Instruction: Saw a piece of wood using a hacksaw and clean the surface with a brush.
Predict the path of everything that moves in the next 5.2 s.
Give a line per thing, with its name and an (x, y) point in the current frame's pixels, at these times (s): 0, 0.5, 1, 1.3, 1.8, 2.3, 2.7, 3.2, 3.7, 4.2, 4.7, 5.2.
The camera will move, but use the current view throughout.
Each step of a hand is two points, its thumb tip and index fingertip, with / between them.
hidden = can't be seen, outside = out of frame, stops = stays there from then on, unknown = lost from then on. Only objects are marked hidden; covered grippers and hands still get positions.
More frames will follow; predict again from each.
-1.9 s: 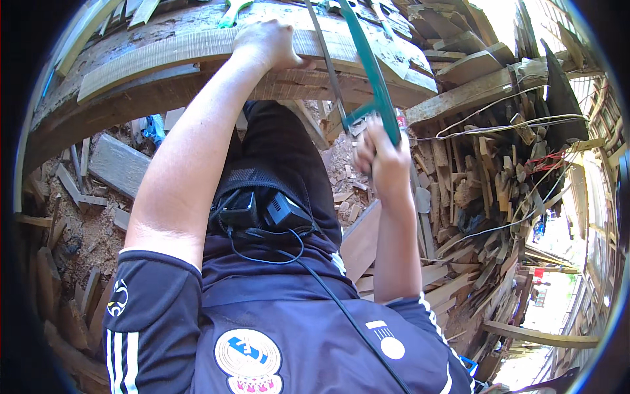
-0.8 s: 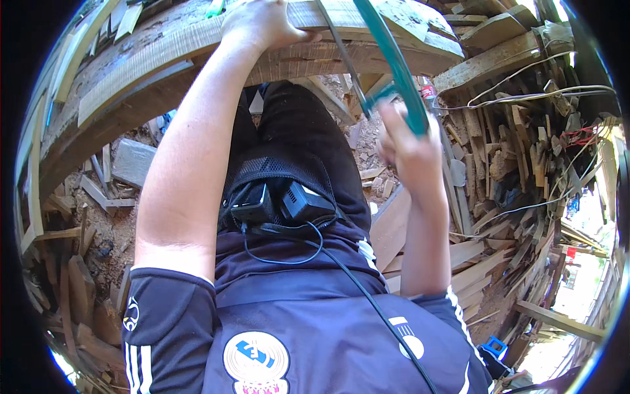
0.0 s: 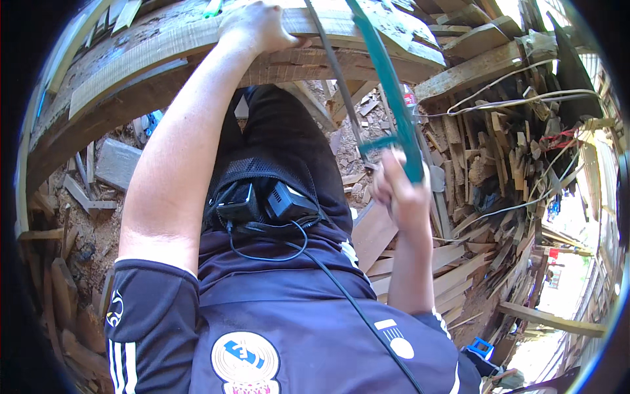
green hacksaw: (386, 74) (400, 88) (414, 83) (383, 28) (376, 27) (370, 35) (397, 73) (396, 88) (389, 26) (394, 49) (383, 49) (390, 54)
green-handled paintbrush: (214, 7) (214, 7) (214, 7) (214, 7) (214, 7) (214, 7) (214, 7) (214, 7) (214, 7) outside outside (323, 18)
left hand: (306, 46)/(273, 17) (304, 38)/(273, 17) (298, 39)/(272, 21) (313, 46)/(278, 16) (310, 46)/(282, 21) (305, 42)/(281, 21) (307, 45)/(277, 20) (307, 42)/(276, 20) (314, 48)/(271, 22) (207, 13)/(188, 9) outside (277, 20)/(280, 9)
right hand: (382, 147)/(385, 174) (393, 166)/(396, 196) (413, 162)/(419, 195) (388, 86)/(394, 106) (382, 89)/(391, 113) (373, 97)/(377, 122) (398, 162)/(404, 192) (392, 188)/(397, 216) (396, 111)/(393, 130) (382, 125)/(375, 145) (360, 128)/(354, 150) (370, 129)/(364, 146)

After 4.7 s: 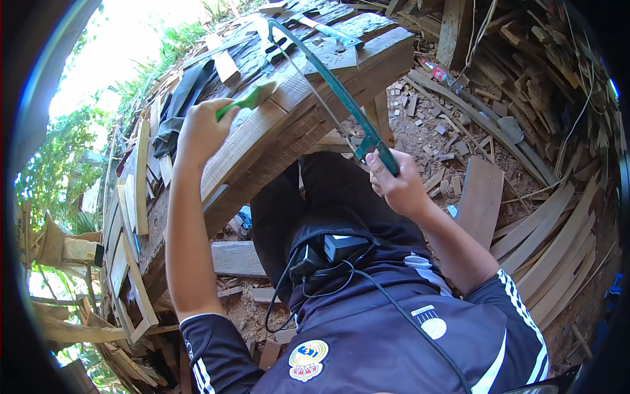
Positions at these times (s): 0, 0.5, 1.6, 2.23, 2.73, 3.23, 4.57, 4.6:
green hacksaw: (333, 84) (339, 83) (349, 80) (363, 85) (375, 73) (389, 56) (361, 75) (361, 78)
green-handled paintbrush: (248, 100) (259, 120) (222, 112) (214, 118) (200, 139) (202, 142) (210, 137) (210, 137)
left hand: (236, 111)/(231, 105) (246, 135)/(244, 123) (210, 113)/(211, 108) (206, 101)/(210, 109) (206, 122)/(214, 128) (203, 129)/(215, 134) (217, 121)/(228, 127) (217, 121)/(227, 127)
right hand: (366, 158)/(375, 177) (374, 153)/(380, 170) (385, 157)/(392, 174) (397, 155)/(405, 172) (407, 179)/(412, 201) (385, 193)/(389, 208) (370, 189)/(374, 198) (368, 189)/(373, 197)

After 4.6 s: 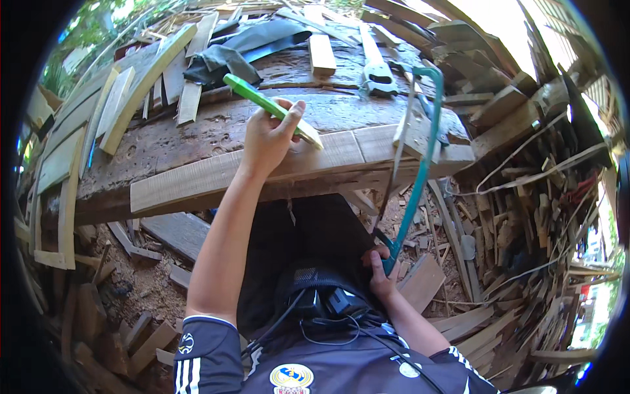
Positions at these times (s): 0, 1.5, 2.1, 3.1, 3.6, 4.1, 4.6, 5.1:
green hacksaw: (425, 165) (412, 176) (422, 174) (440, 190) (431, 184) (426, 184) (440, 191) (445, 181)
green-handled paintbrush: (275, 110) (300, 90) stops
left hand: (303, 105)/(301, 117) (348, 172)/(326, 123) (348, 137)/(345, 127) (377, 164)/(346, 127) (372, 155)/(344, 130) (351, 137)/(344, 130) (377, 155)/(347, 130) (373, 159)/(344, 134)
right hand: (373, 252)/(369, 260) (410, 266)/(425, 249) (422, 257)/(433, 231) (446, 265)/(457, 241) (436, 257)/(448, 232) (430, 259)/(442, 235) (451, 261)/(460, 235) (459, 242)/(465, 215)

